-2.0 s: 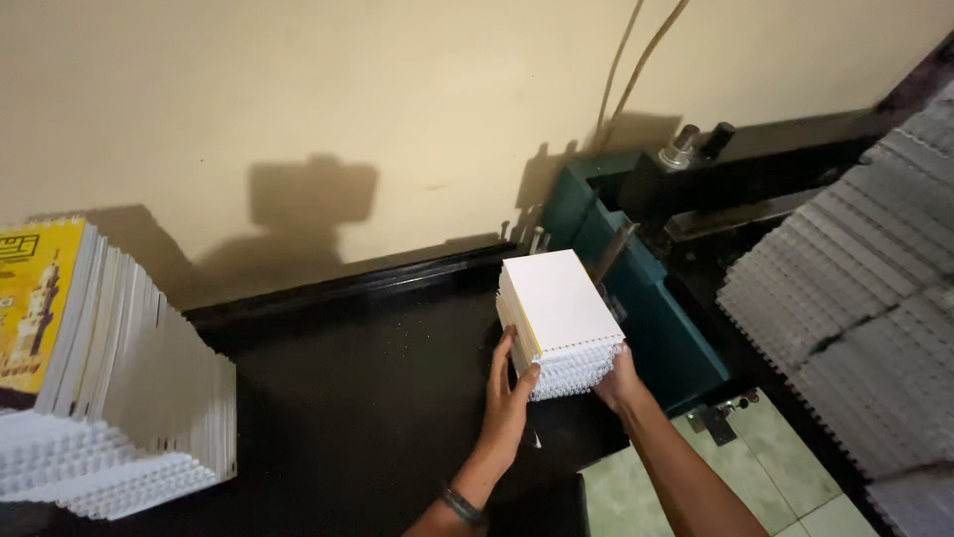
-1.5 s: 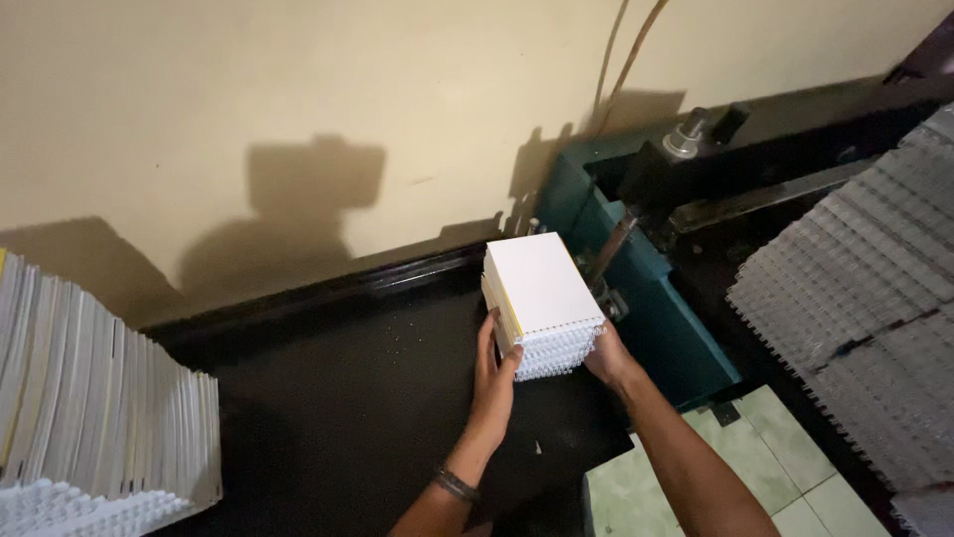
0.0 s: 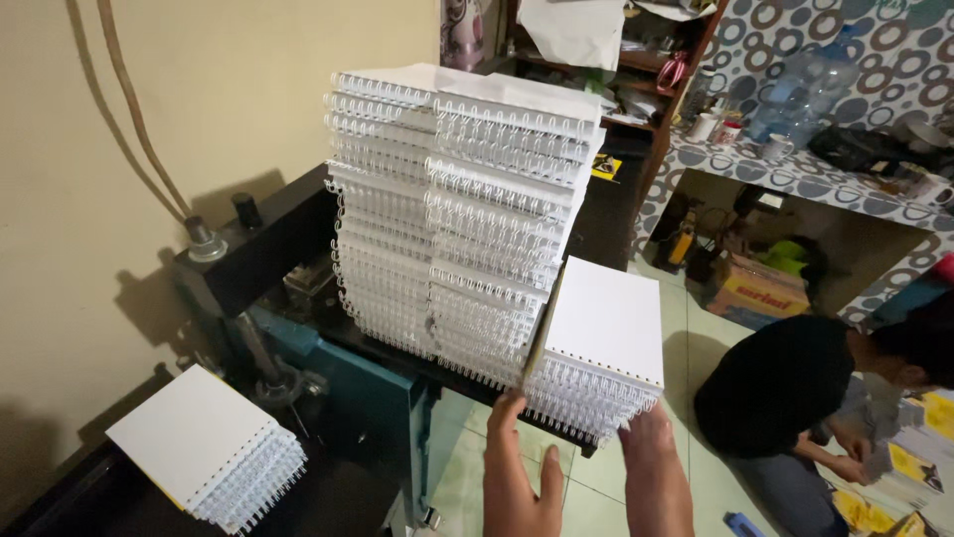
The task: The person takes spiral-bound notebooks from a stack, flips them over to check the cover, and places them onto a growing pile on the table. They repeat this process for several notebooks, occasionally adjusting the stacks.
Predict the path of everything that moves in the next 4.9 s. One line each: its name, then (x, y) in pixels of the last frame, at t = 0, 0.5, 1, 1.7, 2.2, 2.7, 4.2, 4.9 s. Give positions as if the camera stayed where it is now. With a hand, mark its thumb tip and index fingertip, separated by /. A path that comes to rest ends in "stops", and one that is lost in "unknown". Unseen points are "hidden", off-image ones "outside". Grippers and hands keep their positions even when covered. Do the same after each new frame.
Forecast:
stack of white spiral notebooks: (599, 348) (599, 348) (618, 356) (621, 366) (668, 468) outside outside outside
left hand: (551, 456)/(522, 404) (570, 468)/(524, 407) (571, 410)/(557, 373) (593, 355)/(595, 351) (625, 519)/(552, 478) outside outside outside
right hand: (645, 436)/(638, 410) (703, 373)/(630, 371) (686, 342)/(636, 345) (667, 350)/(623, 366) (733, 459)/(763, 454) (444, 502)/outside outside outside

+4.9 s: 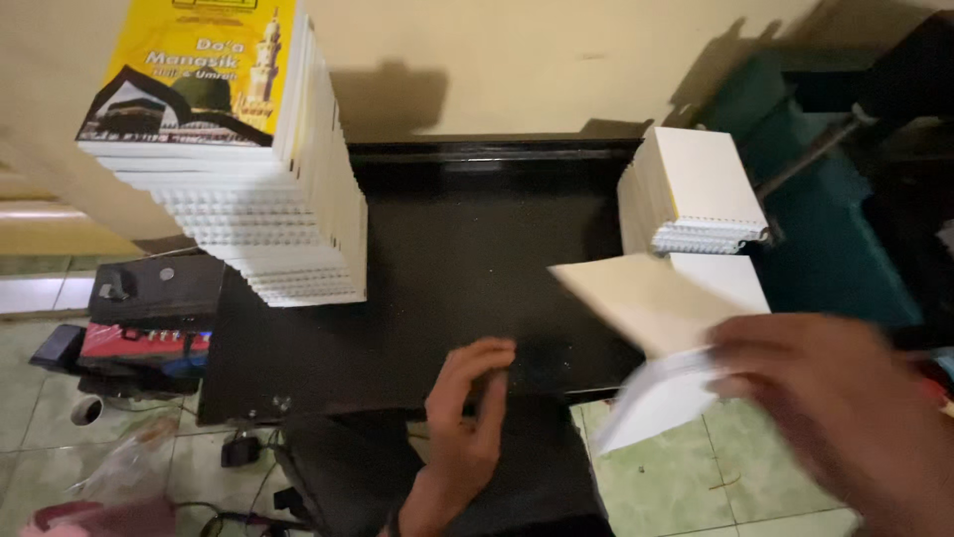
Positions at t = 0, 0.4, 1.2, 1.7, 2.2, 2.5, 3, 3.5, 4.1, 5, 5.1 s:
spiral notebook with yellow cover and white back: (663, 340) (480, 344) (498, 337) (503, 328) (497, 304) (487, 307) (480, 226) (475, 207) stops
left hand: (504, 391)/(509, 363) (491, 355)/(484, 319) (489, 351)/(496, 333) (481, 353)/(483, 321) (468, 348)/(426, 310) (490, 374)/(449, 315) (480, 286)/(450, 234) (473, 255)/(443, 212) (473, 252)/(437, 207) stops
right hand: (730, 386)/(714, 378) (535, 362)/(501, 342) (528, 351)/(514, 321) (522, 289)/(513, 265) (546, 282)/(547, 265) (516, 352)/(530, 311) (492, 286)/(521, 236) (489, 262)/(512, 216) stops

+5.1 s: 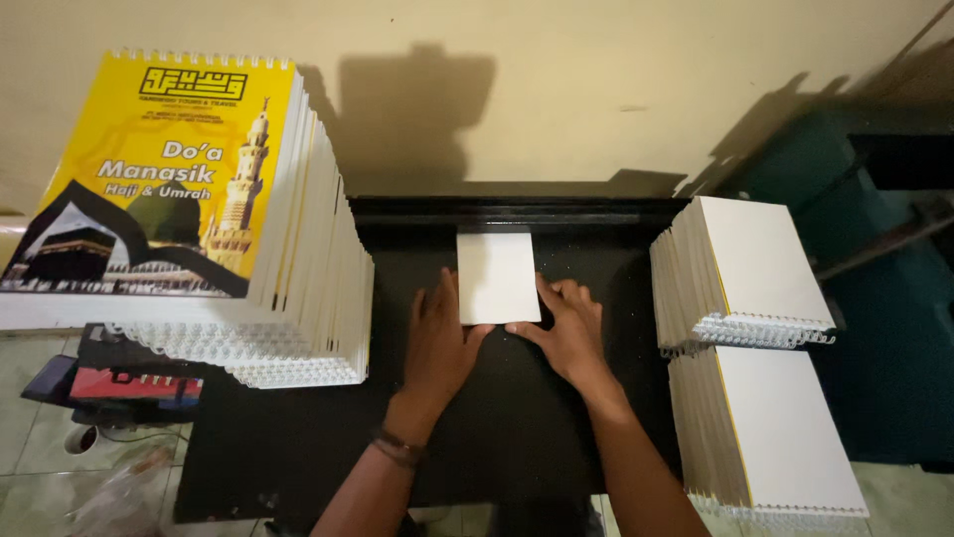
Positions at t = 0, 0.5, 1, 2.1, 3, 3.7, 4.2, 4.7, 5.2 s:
spiral notebook with yellow cover and white back: (496, 276) (497, 277) (495, 275) (498, 275) (498, 424) (506, 445) (492, 430) (471, 443) (502, 437)
left hand: (493, 331)/(448, 277) (491, 335)/(447, 281) (494, 333)/(447, 280) (492, 334)/(447, 281) (525, 526)/(511, 448) (500, 494)/(494, 455) (474, 472)/(459, 445) (431, 489)/(400, 431) (454, 465)/(454, 453)
right hand: (512, 333)/(537, 280) (512, 332)/(538, 283) (510, 331)/(536, 280) (512, 332)/(537, 281) (551, 461)/(546, 433) (520, 490)/(558, 389) (578, 409)/(564, 374) (554, 444)/(557, 390) (545, 446)/(537, 427)

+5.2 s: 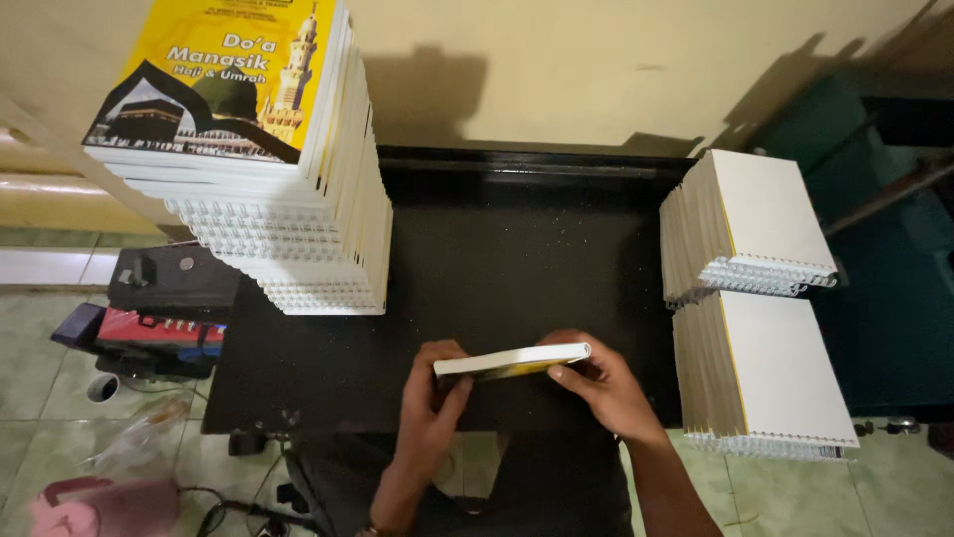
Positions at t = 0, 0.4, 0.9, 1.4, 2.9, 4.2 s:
spiral notebook with yellow cover and white back: (511, 362) (504, 356) (432, 298) (210, 23) (276, 53) (186, 14)
tall pile of yellow-covered spiral notebooks: (261, 172) (261, 172) (261, 172) (261, 172) (300, 177) (250, 143)
left hand: (466, 384)/(467, 373) (454, 384)/(458, 348) (356, 424)/(301, 360) (58, 144)/outside (279, 308)/(256, 312) (124, 214)/(225, 211)
right hand: (552, 377)/(544, 360) (551, 373)/(544, 341) (559, 220)/(566, 195) outside (375, 221)/(360, 208) (365, 266)/(367, 233)

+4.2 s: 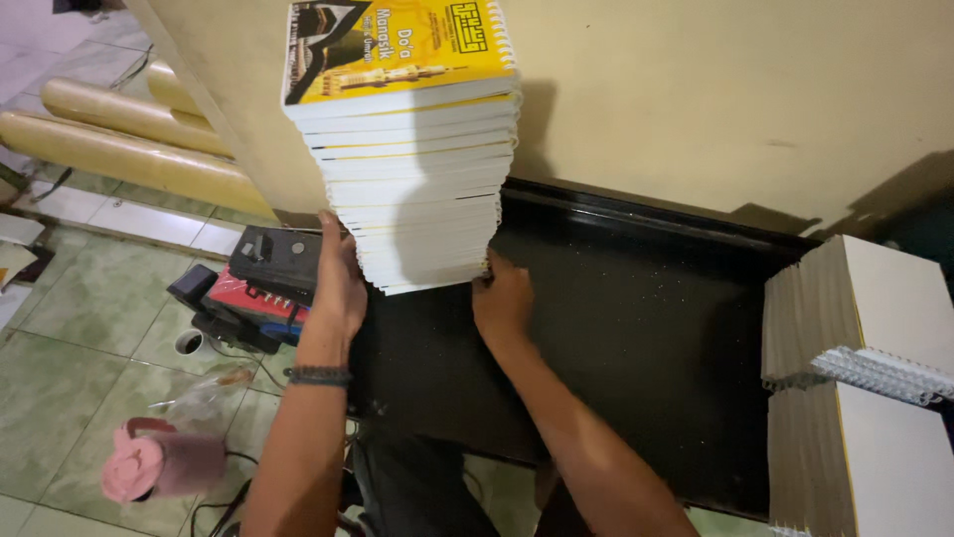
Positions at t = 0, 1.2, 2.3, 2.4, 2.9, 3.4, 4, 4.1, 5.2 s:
spiral notebook with yellow cover and white back: (398, 52) (394, 31) (397, 41) stops
spiral notebook with yellow cover and white back: (900, 465) (900, 465) (900, 465) (900, 465) (900, 465) (919, 483) (844, 469) (717, 442) (627, 403)
left hand: (320, 207)/(377, 216) (362, 171)/(381, 183) (348, 171)/(373, 181) (345, 190)/(369, 200) (452, 374)/(459, 362) (483, 389)/(493, 378) (604, 433)/(614, 398) (686, 470)/(680, 394) (634, 416)/(640, 390)
right hand: (477, 286)/(483, 256) (482, 229)/(480, 218) (491, 240)/(504, 224) (493, 270)/(508, 253) outside/(763, 525) outside (931, 516)/(921, 503) (772, 470)/(763, 456) (679, 418)/(661, 399)

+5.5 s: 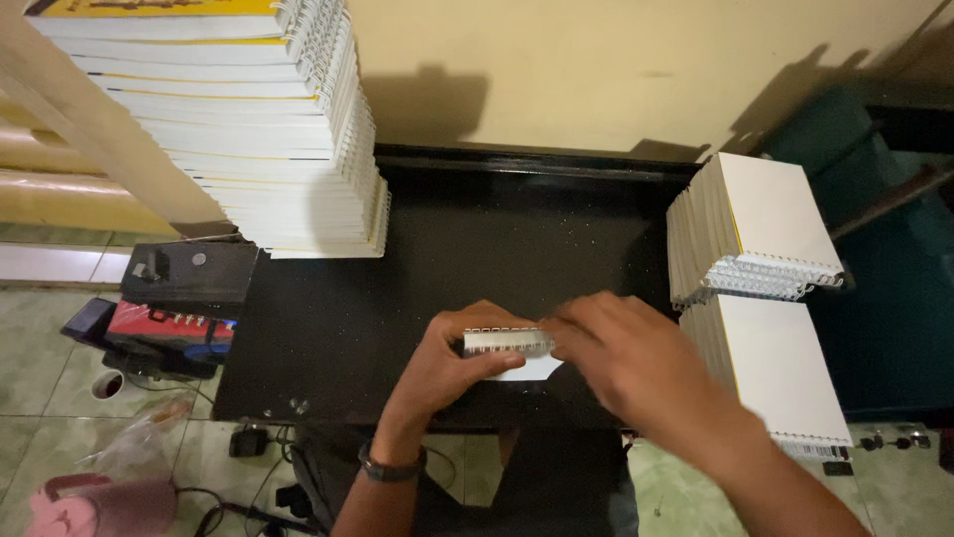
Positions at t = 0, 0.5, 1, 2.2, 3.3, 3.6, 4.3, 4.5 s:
spiral notebook with yellow cover and white back: (511, 351) (521, 350) (518, 332) (513, 234) (514, 225) stops
left hand: (526, 367)/(534, 341) (525, 355)/(534, 335) (496, 358)/(490, 323) (513, 291)/(480, 231) (512, 271)/(475, 215) stops
right hand: (575, 360)/(543, 334) (560, 355)/(541, 326) (544, 275)/(537, 262) (518, 298)/(552, 246) (524, 277)/(553, 235) stops

